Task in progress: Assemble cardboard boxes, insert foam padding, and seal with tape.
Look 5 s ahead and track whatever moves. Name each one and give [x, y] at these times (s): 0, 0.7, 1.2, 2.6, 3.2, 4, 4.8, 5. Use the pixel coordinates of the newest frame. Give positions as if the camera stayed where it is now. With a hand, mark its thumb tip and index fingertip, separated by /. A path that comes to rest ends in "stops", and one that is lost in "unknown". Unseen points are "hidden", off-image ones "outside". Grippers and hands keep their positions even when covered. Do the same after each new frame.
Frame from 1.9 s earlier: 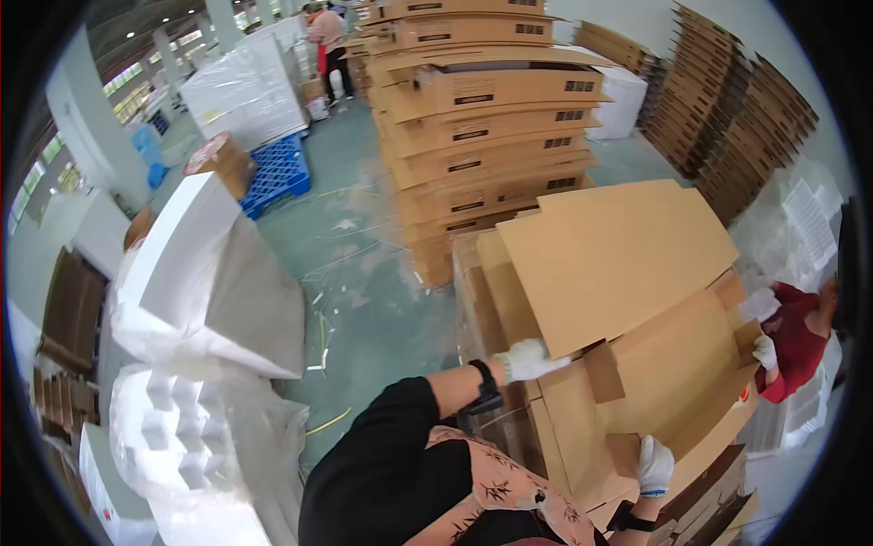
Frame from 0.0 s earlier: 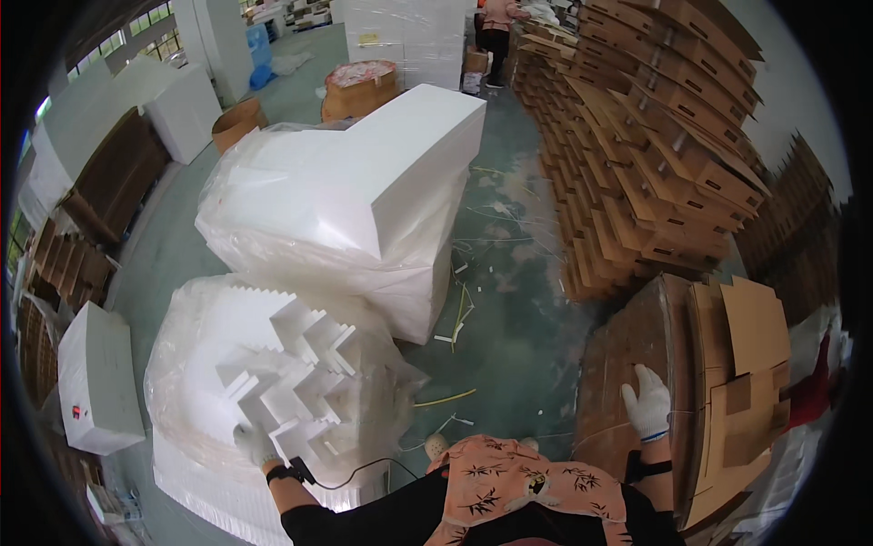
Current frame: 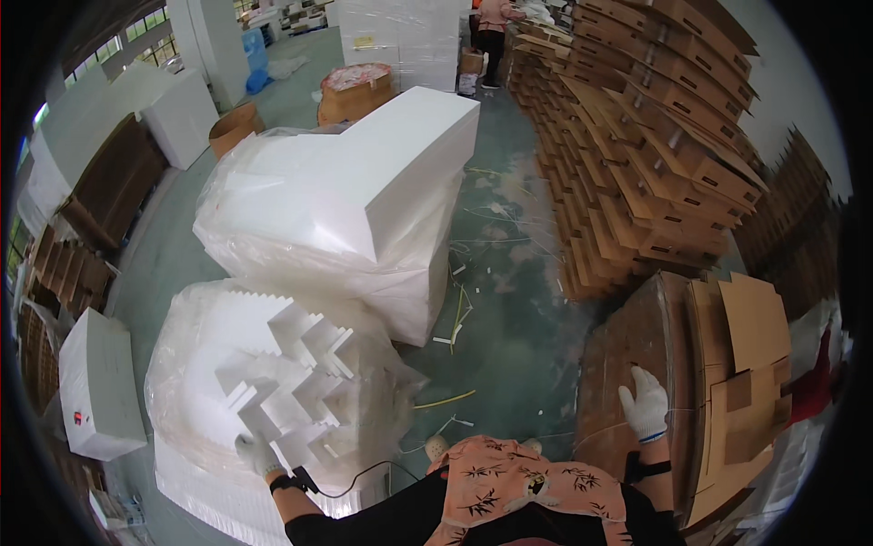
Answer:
white foam corner piece: [255, 414] [732, 361] [774, 392] [763, 365] [751, 381] [750, 392] stops
white foam corner piece: [265, 420] [691, 368] [767, 407] [746, 402] [742, 441] stops
left hand: [252, 428]/[241, 435] [656, 383]/[667, 358] [709, 400]/[716, 384] [744, 379]/[744, 375] [721, 380]/[716, 376] [700, 377]/[704, 361] [701, 377]/[705, 361] [706, 376]/[701, 369]
right hand: [623, 389]/[635, 369] [658, 390]/[672, 361] [751, 419]/[759, 415] [743, 414]/[748, 414] [743, 445]/[743, 446] outside unknown

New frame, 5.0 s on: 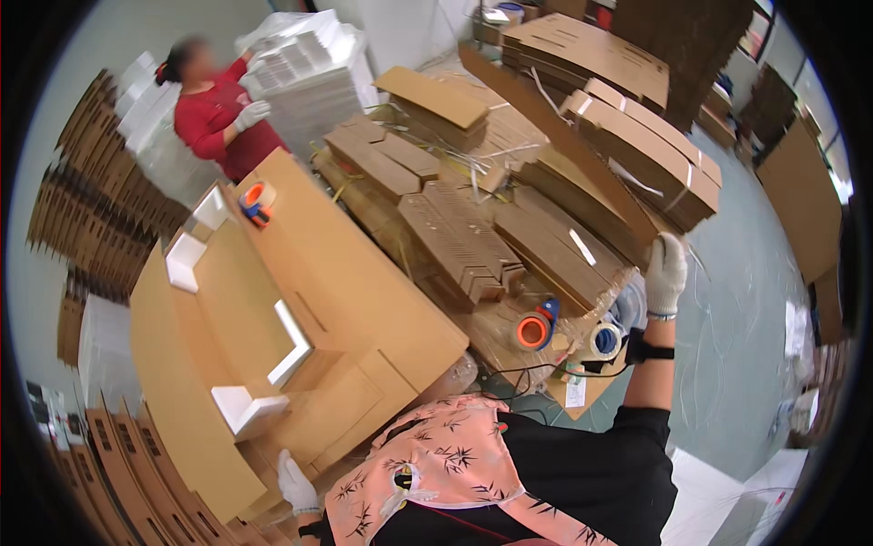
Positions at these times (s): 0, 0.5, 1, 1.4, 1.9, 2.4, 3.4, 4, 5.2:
long cardboard strip: [566, 147] [281, 411] [205, 391] [213, 365] [297, 347] [290, 359] [296, 379] hidden hidden
left hand: [290, 462]/[285, 455] [186, 502]/[182, 465] [168, 470]/[164, 462] [164, 436]/[166, 429] [215, 390]/[212, 375] [233, 389]/[246, 393] [284, 417]/[263, 386] [313, 514]/[281, 505] unknown
right hand: [653, 241]/[655, 232] [359, 342]/[349, 336] [234, 395]/[223, 374] [225, 351]/[213, 320] [308, 309]/[300, 284] [284, 310]/[261, 273] [293, 368]/[299, 361] [295, 331]/[289, 312] [365, 529]/[342, 525]

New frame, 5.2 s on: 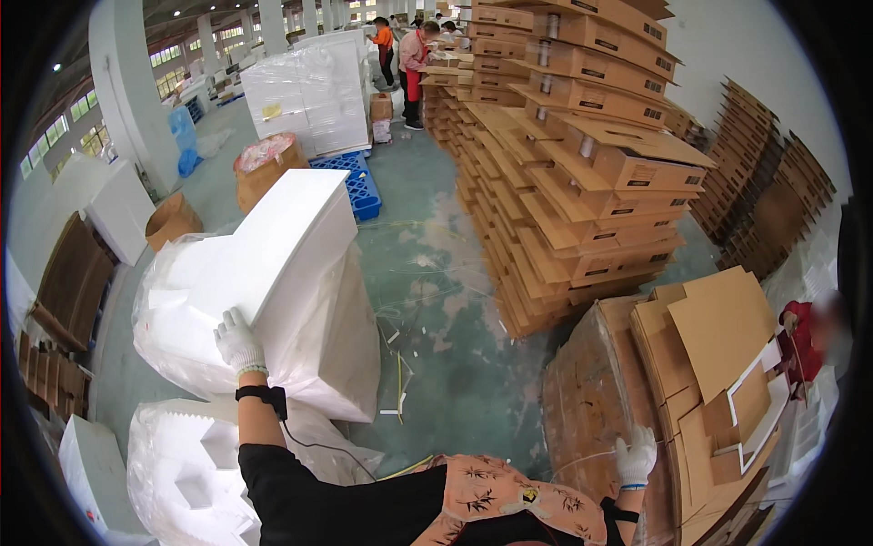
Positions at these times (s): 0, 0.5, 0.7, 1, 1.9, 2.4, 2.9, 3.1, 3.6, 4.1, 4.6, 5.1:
printed brown cardboard box: [730, 366] [730, 366] [730, 366] [730, 366] [730, 366] [730, 366] [728, 373] [766, 385] [725, 241] [638, 137] [656, 135] [656, 135]
white foam sheet: [280, 232] [473, 137] [699, 256] [794, 373] [792, 364] [775, 362] [771, 373] hidden hidden hidden hidden hidden
printed brown cardboard box: hidden hidden hidden hidden hidden hidden hidden [725, 346] [725, 346] [725, 346] [725, 346] [742, 374]
left hand: [251, 325]/[230, 316] [418, 318]/[415, 316] [600, 361]/[605, 362] [717, 423]/[708, 429] [728, 389]/[726, 386] [689, 345]/[691, 328] [718, 342]/[715, 338] [761, 375]/[770, 358] [717, 253]/[731, 245] [617, 126]/[626, 116] [632, 272]/[637, 254] [671, 311]/[654, 302]
right hand: [621, 443]/[636, 427] [639, 444]/[657, 422] [666, 447]/[689, 424] [726, 458]/[743, 435] [740, 449]/[750, 435] [714, 459]/[713, 452] [738, 466]/[738, 475] [726, 458]/[730, 457] [740, 292]/[737, 285] [651, 227]/[654, 219] [713, 403]/[722, 402] [681, 452]/[694, 446]

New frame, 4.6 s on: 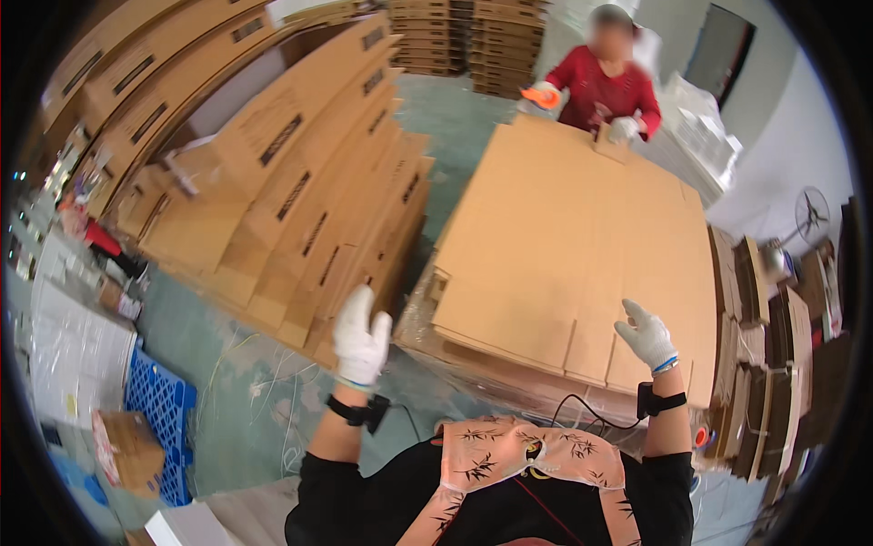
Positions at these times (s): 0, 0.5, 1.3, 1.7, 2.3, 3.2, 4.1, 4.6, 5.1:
printed brown cardboard box: [580, 253] [617, 255] [667, 280] [656, 284] [663, 286] [667, 290] [656, 286] [667, 289] [673, 287]
orange and blue tape dispenser: [701, 437] [701, 437] [701, 437] [701, 437] [701, 437] [701, 437] [717, 396] [705, 346] hidden
left hand: [383, 318]/[367, 294] [474, 289]/[444, 290] [665, 361]/[679, 342] [629, 303]/[601, 287] [635, 307]/[611, 299] [622, 296]/[621, 264] [620, 299]/[628, 266] [631, 308]/[634, 274] [643, 306]/[643, 276]
right hand: [616, 328]/[625, 304] [618, 366]/[626, 342] [587, 340]/[594, 318] [645, 323]/[657, 314] [701, 332]/[708, 336] [673, 330]/[679, 324] [726, 402]/[725, 388] [710, 334]/[701, 324] [666, 369]/[662, 359]

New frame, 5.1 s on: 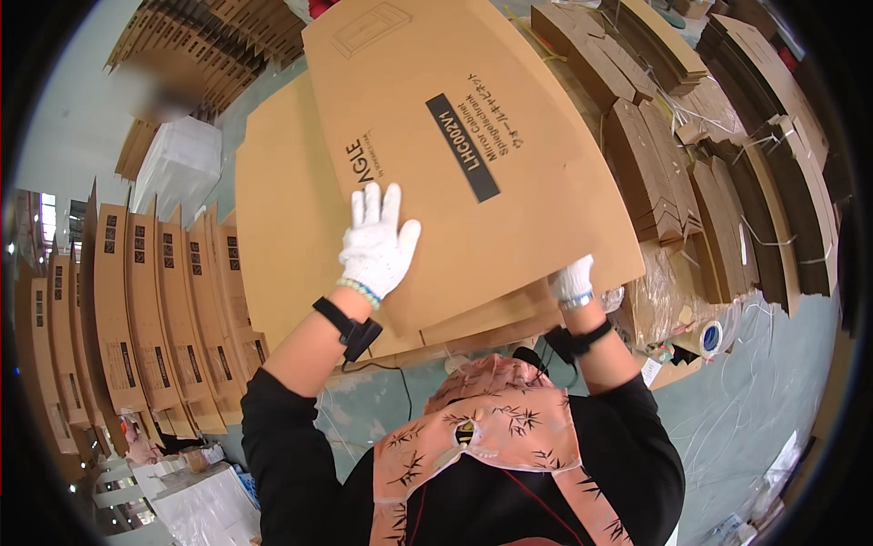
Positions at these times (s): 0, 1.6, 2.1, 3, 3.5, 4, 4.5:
printed brown cardboard box: [457, 157] [445, 135] [403, 150] [377, 153] [371, 172] [378, 166] [365, 171]
orange and blue tape dispenser: hidden [664, 339] [673, 290] [687, 288] stops
brown cardboard corner protector: hidden hidden hidden hidden [689, 220] [682, 233] [688, 238]
left hand: [414, 225]/[392, 187] [502, 270]/[479, 203] [415, 303]/[386, 277] [400, 323]/[404, 318] [432, 312]/[434, 319] [425, 304]/[429, 313] [413, 298]/[422, 305]
right hand: [564, 233]/[558, 218] [663, 349]/[668, 320] [683, 289]/[694, 282] [512, 220]/[505, 213] [674, 232]/[669, 242] [675, 233]/[676, 250] [686, 245]/[684, 251]

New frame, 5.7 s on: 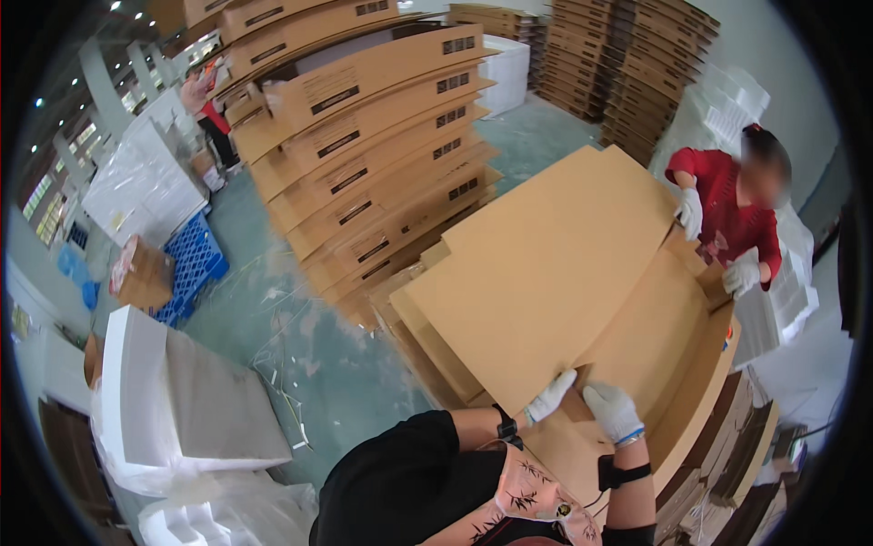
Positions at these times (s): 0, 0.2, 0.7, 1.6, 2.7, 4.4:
printed brown cardboard box: [600, 307] [592, 301] [591, 304] [575, 307] stops
brown cardboard corner protector: [580, 389] [574, 396] [562, 404] stops
brown cardboard corner protector: [580, 407] [586, 411] [654, 461] [630, 429] stops
nested white foam corner pieces: hidden hidden hidden hidden outside [522, 469]
left hand: [572, 375]/[571, 367] [579, 374]/[576, 360] [593, 376]/[590, 363] [396, 480]/[396, 467] outside [470, 519]/[480, 494]
right hand: [602, 390]/[604, 385] [588, 373]/[583, 381] [666, 448]/[662, 443] [659, 393]/[665, 383] [320, 462]/[316, 439] [509, 509]/[530, 481]

